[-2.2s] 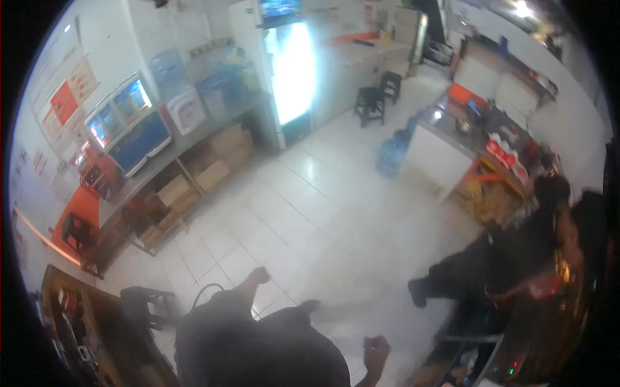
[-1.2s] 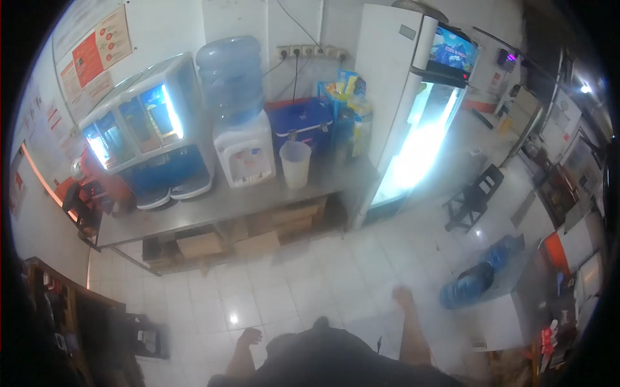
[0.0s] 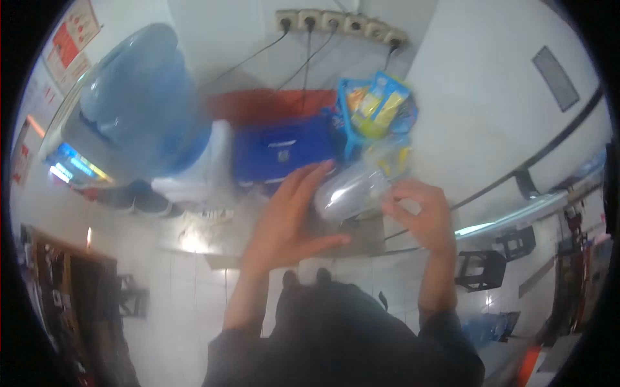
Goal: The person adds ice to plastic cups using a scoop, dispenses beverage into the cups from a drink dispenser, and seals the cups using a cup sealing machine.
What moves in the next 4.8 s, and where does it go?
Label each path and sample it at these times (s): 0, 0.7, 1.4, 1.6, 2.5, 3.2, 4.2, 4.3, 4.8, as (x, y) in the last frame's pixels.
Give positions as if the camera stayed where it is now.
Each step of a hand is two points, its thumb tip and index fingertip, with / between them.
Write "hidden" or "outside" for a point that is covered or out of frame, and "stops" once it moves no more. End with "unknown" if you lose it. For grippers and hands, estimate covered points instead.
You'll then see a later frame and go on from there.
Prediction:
clear plastic cup: (344, 196) (288, 237) (176, 310) (157, 328) (157, 367) (171, 366) outside stops
clear plastic cup: (351, 193) (295, 230) (183, 257) (157, 304) (163, 344) (164, 348) (161, 365) stops
clear plastic cup: (357, 189) (302, 224) (188, 252) (159, 300) (160, 339) (159, 344) (156, 362) (160, 361) (159, 358)
left hand: (344, 226)/(326, 166) (310, 273)/(275, 197) (182, 341)/(172, 286) (145, 354)/(174, 318) (150, 380)/(166, 347) (160, 378)/(164, 340) outside/(173, 367) outside/(171, 368) outside/(168, 363)
right hand: (387, 205)/(391, 194) (339, 256)/(288, 188) (220, 274)/(181, 222) (177, 322)/(145, 283) (161, 306)/(151, 302) (149, 321)/(143, 323) (144, 334)/(135, 336) (150, 328)/(142, 329) (153, 342)/(152, 326)

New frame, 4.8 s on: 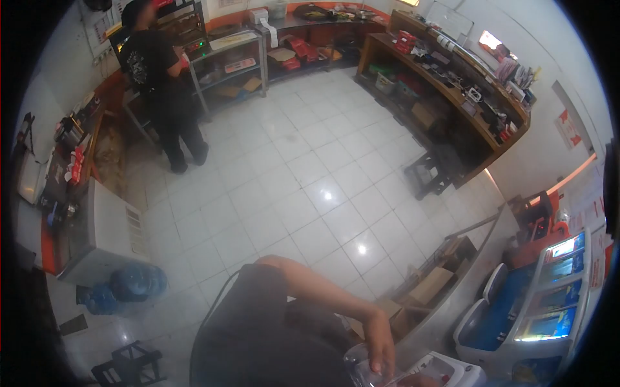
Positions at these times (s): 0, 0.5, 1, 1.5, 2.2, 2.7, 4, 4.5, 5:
clear plastic cup: (362, 366) (360, 363) (380, 361) (405, 386) outside outside outside (425, 367) (402, 369)
clear plastic cup: (385, 381) (387, 381) (388, 381) outside outside outside outside outside outside
clear plastic cup: (391, 384) (392, 385) (394, 385) outside outside outside outside outside outside
left hand: (365, 372)/(383, 384) (361, 367)/(384, 384) (373, 356)/(385, 382) (406, 366)/outside (413, 365)/outside (411, 365)/outside (410, 373)/outside (414, 365)/(431, 364) (389, 367)/(413, 362)
right hand: outside/(405, 384) outside/(402, 384) (401, 382)/(408, 381) outside outside outside outside outside outside

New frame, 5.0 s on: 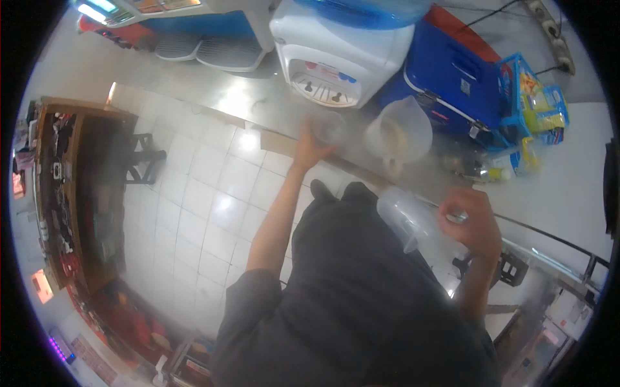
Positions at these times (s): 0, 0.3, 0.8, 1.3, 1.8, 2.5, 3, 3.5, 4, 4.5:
clear plastic cup: (405, 217) (376, 224) (358, 255) (355, 271) (284, 205) (296, 120) (299, 116) stops
clear plastic cup: (411, 221) (381, 227) (364, 253) (360, 271) (390, 219) (357, 186) (340, 182) (320, 169) (361, 161) (362, 154)
translucent measuring jug: (399, 134) (399, 134) (399, 134) (399, 134) (399, 134) (399, 134) (401, 132) (410, 147) (438, 170) (438, 174)
left hand: (334, 148)/(313, 117) (364, 247)/(386, 167) (351, 277)/(369, 227) (341, 275)/(367, 247) (298, 211)/(289, 179) (304, 132)/(279, 110) (350, 194)/(347, 158) (333, 188)/(324, 151) (371, 175)/(360, 147) (376, 170)/(352, 144)
right hand: (444, 216)/(448, 213) (417, 209)/(421, 205) (375, 235)/(385, 227) (374, 259)/(384, 250) (417, 224)/(424, 227) (367, 187)/(367, 172) (387, 170)/(399, 166) (432, 165)/(435, 155) (463, 188)/(466, 179) (541, 167)/(543, 162)

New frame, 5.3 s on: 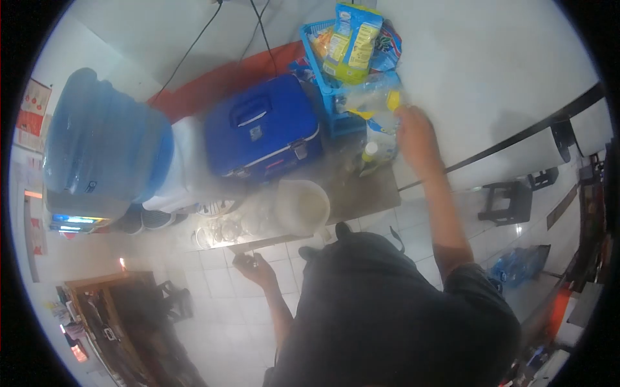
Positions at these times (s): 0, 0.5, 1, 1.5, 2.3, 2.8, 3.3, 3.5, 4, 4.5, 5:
clear plastic cup: hidden hidden hidden hidden hidden hidden (326, 126) (229, 209) (206, 283) (205, 254) (206, 224)
blue cooler lid with white underside: (260, 126) (260, 126) (260, 126) (260, 126) (260, 126) (260, 126) (260, 126) (260, 126) (222, 124) (221, 67) (221, 67)
clear and yellow plastic cup sleeve: (376, 102) (373, 101) (379, 100) (380, 103) (382, 98) (377, 93) (385, 87) (386, 101) stops
left hand: (257, 254)/(246, 253) (378, 128)/(390, 119) (381, 115)/(381, 112) (383, 114)/(387, 107) (387, 109)/(396, 102) (379, 120)/(384, 116) (294, 129)/(294, 133) (207, 222)/(201, 213) (208, 285)/(190, 281) unknown
right hand: (405, 125)/(403, 115) (398, 121)/(401, 99) (383, 121)/(411, 99) (381, 122)/(412, 102) (383, 122)/(412, 103) (403, 91)/(408, 74) (404, 85)/(409, 73) (300, 125)/(300, 111) (225, 146)/(203, 117) (236, 150)/(233, 147) (234, 138)/(231, 137)

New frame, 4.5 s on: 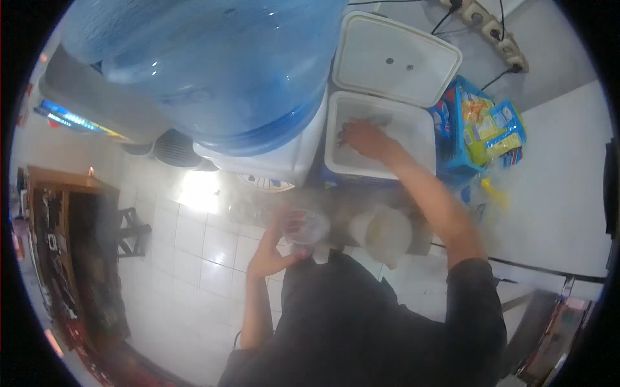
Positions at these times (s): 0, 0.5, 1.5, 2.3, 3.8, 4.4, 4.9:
clear plastic cup: (283, 254) (302, 217) (339, 198) (344, 185) (342, 184) (386, 146) (341, 184)
metal ice scoop: (347, 137) (352, 134) (400, 128) (384, 140) (376, 140) (402, 138) (374, 130)
right hand: (350, 144)/(347, 139) (360, 133)/(355, 129) (415, 129)/(418, 129) (398, 137)/(402, 141) (394, 139)/(389, 140) (415, 140)/(415, 133) (388, 129)/(389, 126)

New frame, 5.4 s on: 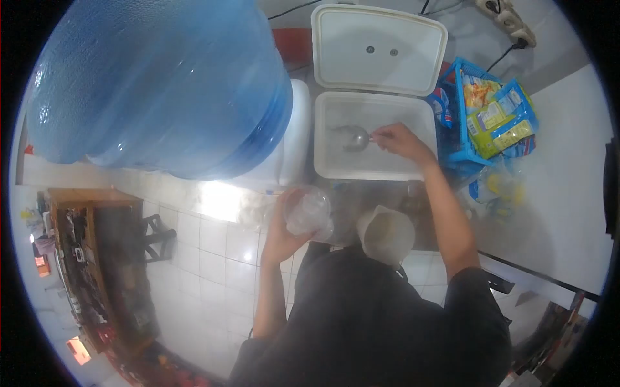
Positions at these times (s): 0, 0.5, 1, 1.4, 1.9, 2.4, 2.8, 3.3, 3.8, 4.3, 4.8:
clear plastic cup: (253, 209) (253, 209) (253, 209) (253, 209) (253, 209) (250, 218) (234, 232) (278, 233) (320, 201) (355, 161) (313, 213)
clear plastic cup: (308, 213) (328, 190) (313, 209) (197, 229) (220, 211) stops
metal ice scoop: (356, 139) (358, 177) (372, 125) (353, 132) (365, 129) (352, 131) (360, 146) (352, 151) (374, 139) (398, 149) (356, 131)
left hand: (317, 230)/(297, 189) (337, 206)/(315, 166) (326, 223)/(301, 184) (213, 227)/(183, 220) (230, 221)/(205, 216) (263, 226)/(237, 210) (245, 237)/(223, 225) (292, 246)/(267, 215) (332, 219)/(307, 179) (370, 180)/(345, 144) (327, 231)/(299, 197)
right hand: (373, 139)/(372, 142) (387, 169)/(379, 160) (391, 124)/(394, 123) (365, 132)/(370, 133) (380, 131)/(386, 132) (365, 131)/(366, 129) (373, 144)/(371, 141) (366, 150)/(368, 153) (395, 138)/(390, 140) (419, 141)/(422, 131) (372, 137)/(375, 135)

